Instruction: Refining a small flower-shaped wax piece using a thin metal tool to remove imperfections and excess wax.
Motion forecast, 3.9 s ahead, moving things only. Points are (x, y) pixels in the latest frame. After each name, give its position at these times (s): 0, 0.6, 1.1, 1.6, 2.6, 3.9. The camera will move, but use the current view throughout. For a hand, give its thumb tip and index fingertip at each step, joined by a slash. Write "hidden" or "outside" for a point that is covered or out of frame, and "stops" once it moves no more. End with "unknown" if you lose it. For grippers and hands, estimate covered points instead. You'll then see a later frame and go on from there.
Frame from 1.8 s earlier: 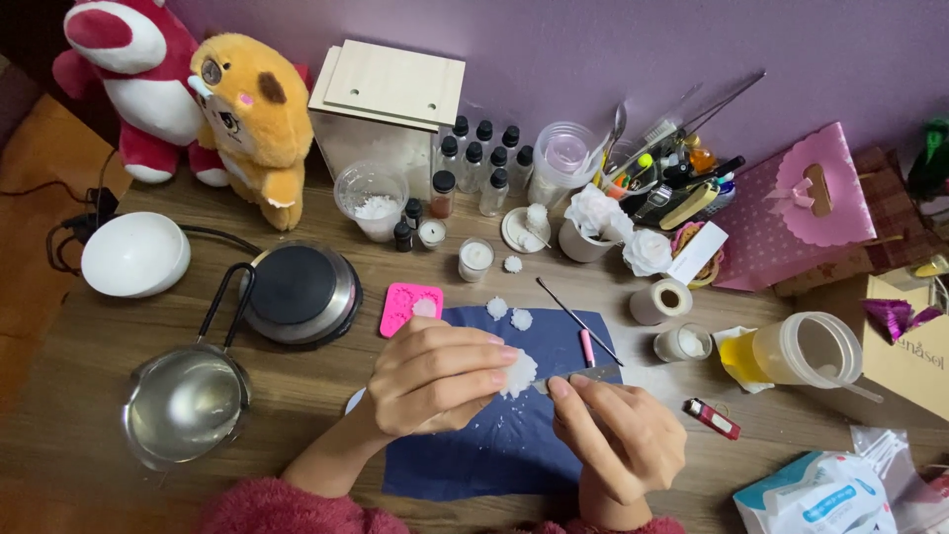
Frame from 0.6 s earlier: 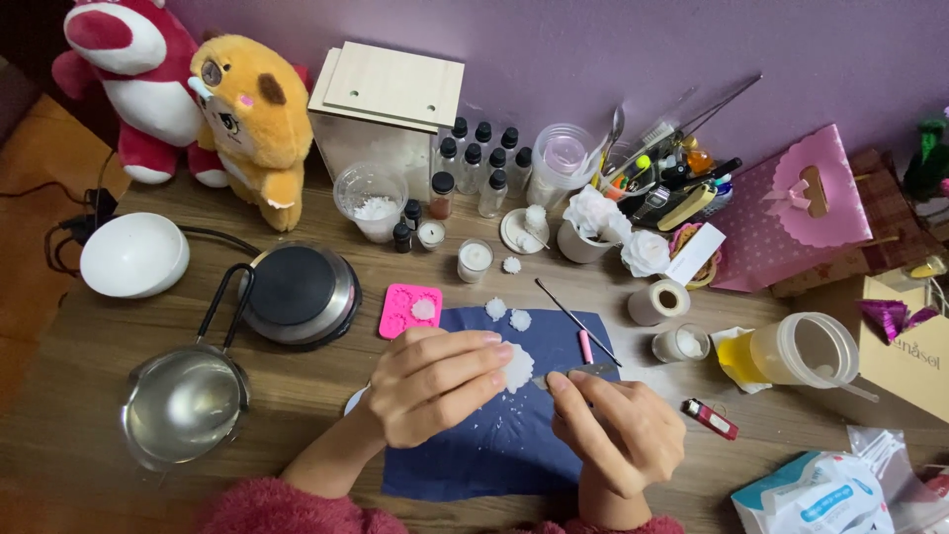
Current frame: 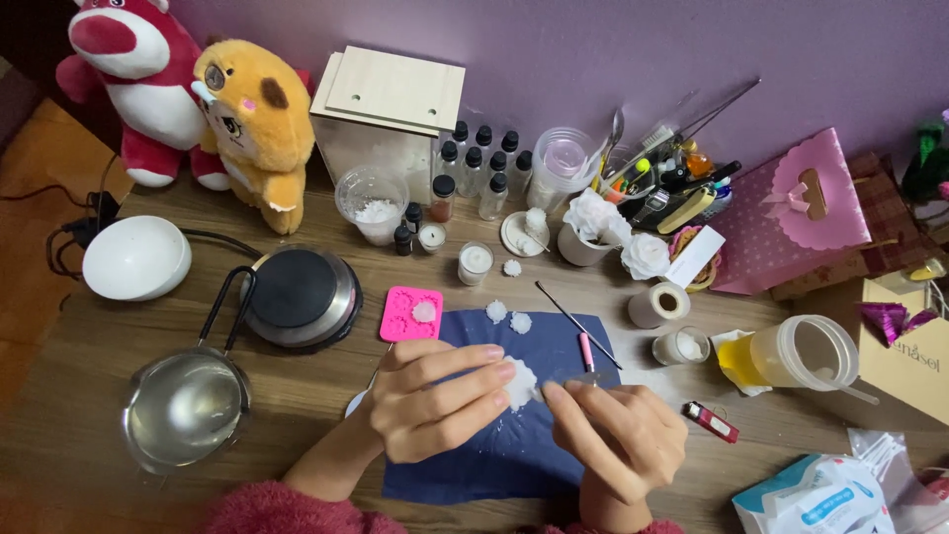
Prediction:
large white wax flower: (519, 384) (490, 329) (505, 338) (511, 354) (510, 334) (504, 330)
thin metal blade: (572, 383) hidden hidden (549, 367) (529, 349) hidden
left hand: (504, 394)/(506, 397) (491, 338)/(490, 318) (504, 348)/(498, 336) (494, 358)/(503, 363) (494, 344)/(499, 344) (504, 336)/(502, 324)
right hand: (573, 392)/(555, 393) (613, 371)/(582, 353) (579, 350)/(571, 352) (549, 376)/(550, 379) (530, 358)/(532, 366) (572, 417)/(559, 415)

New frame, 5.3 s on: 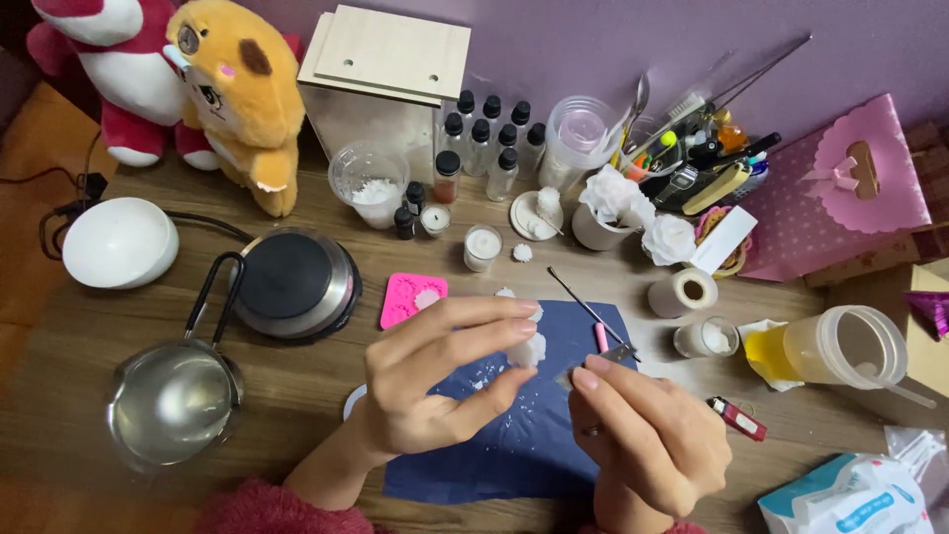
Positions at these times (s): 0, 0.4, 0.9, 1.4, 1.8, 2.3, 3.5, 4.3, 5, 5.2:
large white wax flower: (526, 350) (527, 355) (532, 369) (543, 382) (527, 327) (533, 336) (536, 355) (547, 361) (528, 343) (539, 346)
thin metal blade: (599, 362) (597, 354) (593, 346) (578, 343) (592, 319) (589, 334) (593, 356) (595, 351) (583, 353) (580, 354)
left hand: (534, 363)/(526, 329) (535, 367)/(525, 329) (546, 399)/(539, 339) (545, 399)/(550, 348) (538, 356)/(536, 301) (540, 362)/(536, 311) (543, 375)/(536, 332) (556, 384)/(547, 338) (533, 363)/(534, 320) (538, 370)/(550, 315)
right hand: (590, 378)/(581, 377) (593, 368)/(577, 370) (581, 374)/(574, 373) (586, 373)/(573, 374) (600, 334)/(559, 346) (581, 357)/(565, 351) (570, 386)/(570, 374) (568, 380)/(577, 379) (587, 377)/(570, 371) (570, 352)/(563, 347)

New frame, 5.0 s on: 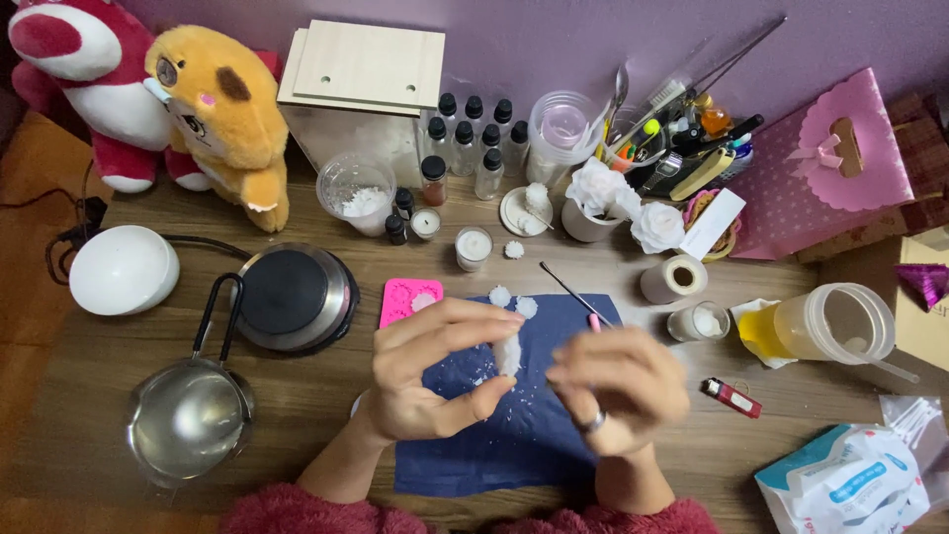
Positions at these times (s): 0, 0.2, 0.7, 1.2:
large white wax flower: (507, 355) (518, 357) (523, 364) (527, 369)
left hand: (514, 373)/(512, 333) (518, 379)/(527, 327) (519, 387)/(533, 335) (521, 391)/(540, 344)
right hand: (567, 381)/(552, 375) (550, 358)/(545, 353) (554, 358)/(548, 356) (557, 366)/(547, 366)

